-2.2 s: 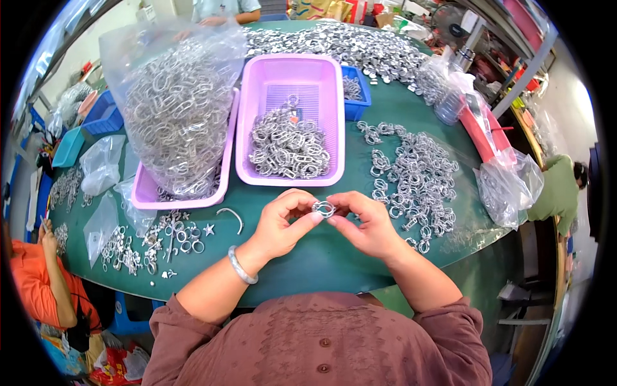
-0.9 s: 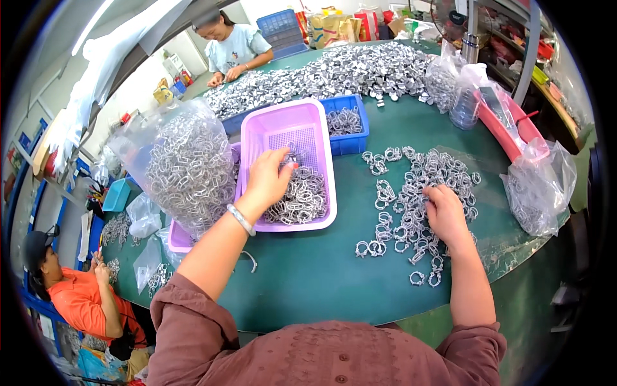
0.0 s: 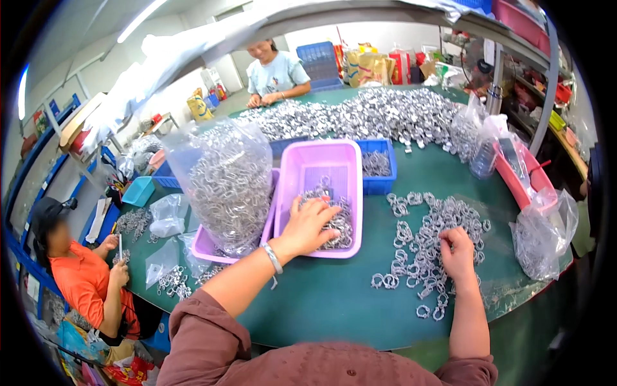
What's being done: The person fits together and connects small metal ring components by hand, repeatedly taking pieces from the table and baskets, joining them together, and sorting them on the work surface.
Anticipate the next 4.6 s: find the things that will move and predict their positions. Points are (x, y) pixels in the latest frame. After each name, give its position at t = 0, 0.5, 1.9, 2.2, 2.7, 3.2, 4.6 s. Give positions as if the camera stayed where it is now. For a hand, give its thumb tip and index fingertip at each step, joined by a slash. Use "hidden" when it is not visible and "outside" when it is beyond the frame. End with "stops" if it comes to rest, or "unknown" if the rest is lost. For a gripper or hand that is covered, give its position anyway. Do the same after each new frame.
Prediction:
left hand: (336, 234)/(339, 208) (328, 241)/(330, 215) (297, 204)/(293, 197) (270, 230)/(268, 219) (250, 295)/(248, 281) (252, 296)/(255, 296) (288, 261)/(296, 258)
right hand: (446, 240)/(446, 238) (445, 251)/(443, 248) (438, 261)/(436, 256) (432, 261)/(434, 247) (361, 284)/(359, 270) (260, 292)/(262, 285) (302, 265)/(303, 261)

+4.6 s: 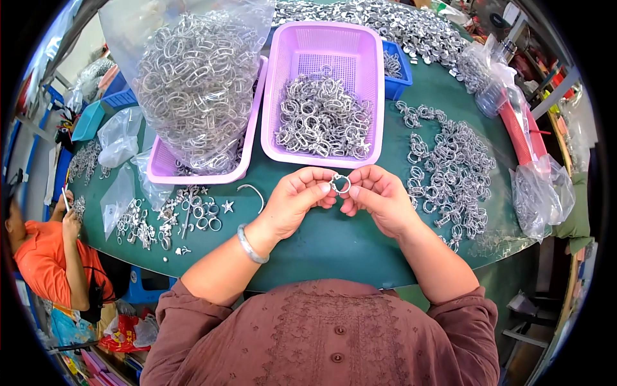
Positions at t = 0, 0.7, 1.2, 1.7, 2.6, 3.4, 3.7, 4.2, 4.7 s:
left hand: (325, 181)/(335, 175) (323, 180)/(334, 177) (322, 179)/(334, 178) (324, 181)/(335, 173) (329, 191)/(337, 173) stops
right hand: (352, 188)/(349, 181) (351, 189)/(350, 184) (347, 193)/(349, 188) (345, 195)/(345, 189) (343, 197)/(344, 191) (344, 194)/(341, 193) stops

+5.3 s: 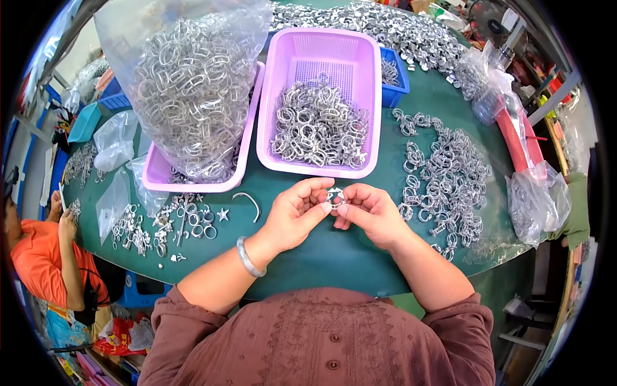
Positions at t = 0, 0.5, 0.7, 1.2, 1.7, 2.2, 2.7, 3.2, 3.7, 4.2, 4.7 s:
left hand: (327, 207)/(333, 182) (328, 212)/(326, 191) (326, 212)/(327, 190) (328, 214)/(334, 192) (330, 213)/(333, 195) (323, 206)/(333, 190) (318, 200)/(328, 182) (315, 195)/(326, 182) stops

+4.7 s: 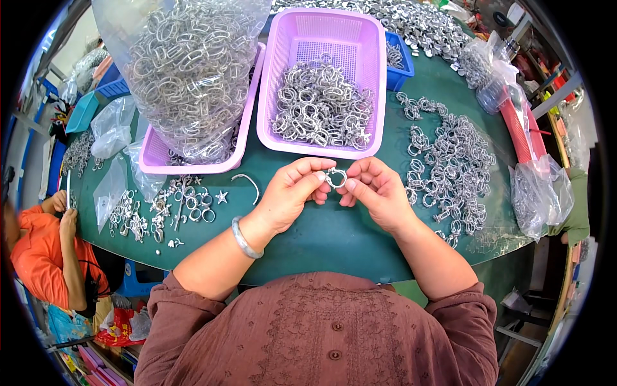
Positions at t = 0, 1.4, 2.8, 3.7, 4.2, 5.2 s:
silver metal ring with star ornament: (336, 179) (338, 178) (339, 163) hidden hidden hidden
left hand: (319, 173)/(332, 164) (331, 181)/(333, 145) (324, 150)/(340, 154) (352, 170)/(362, 166) (327, 211)/(337, 202) (295, 218)/(310, 198)
right hand: (349, 182)/(348, 173) (353, 188)/(348, 171) (364, 191)/(361, 178) (414, 164)/(413, 150) (455, 159)/(456, 155) (352, 198)/(341, 193)

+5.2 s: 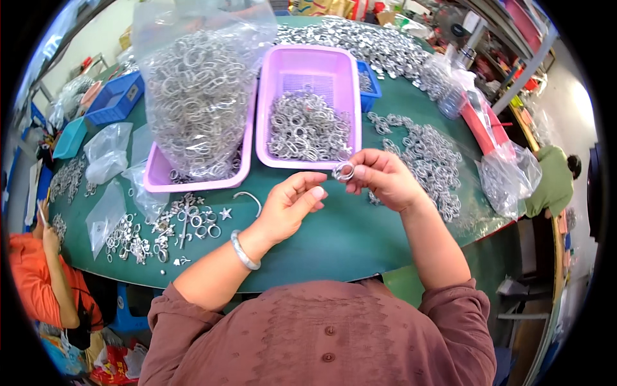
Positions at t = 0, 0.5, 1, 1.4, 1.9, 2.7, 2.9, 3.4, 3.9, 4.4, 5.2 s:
silver metal ring with star ornament: (344, 172) (305, 173) (321, 168) (324, 165) (321, 160) (319, 163) stops
left hand: (319, 192)/(326, 180) (296, 178)/(299, 177) (310, 170)/(312, 165) (315, 165)/(317, 161) (307, 160)/(314, 159) (307, 163)/(309, 160) (308, 164)/(309, 159) (312, 172)/(310, 149) (311, 174)/(306, 142) stops
right hand: (357, 170)/(348, 170) (314, 171)/(307, 174) (328, 168)/(320, 170) (332, 164)/(324, 167) (331, 161)/(322, 161) (327, 164)/(317, 166) (324, 168)/(315, 169) (319, 175)/(312, 170) (320, 174)/(316, 164) stops

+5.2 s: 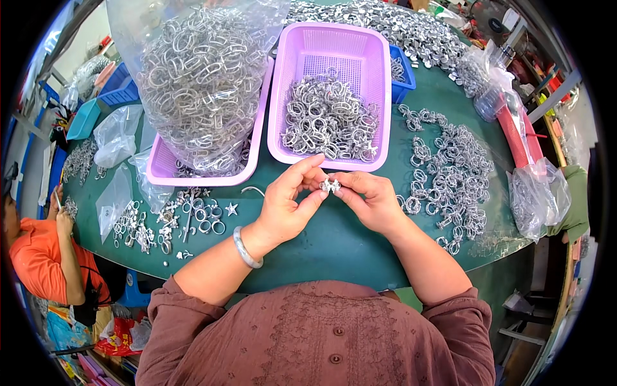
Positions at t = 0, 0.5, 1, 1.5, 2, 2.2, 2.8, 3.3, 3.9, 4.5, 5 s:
left hand: (322, 194)/(322, 157) (328, 201)/(325, 165) (326, 201)/(316, 151) (324, 200)/(318, 151) (321, 196)/(321, 151) (322, 197)/(321, 151) (319, 186)/(327, 166) (314, 179)/(329, 170) (313, 176)/(330, 179) (314, 176)/(332, 179) (310, 173)/(328, 182)

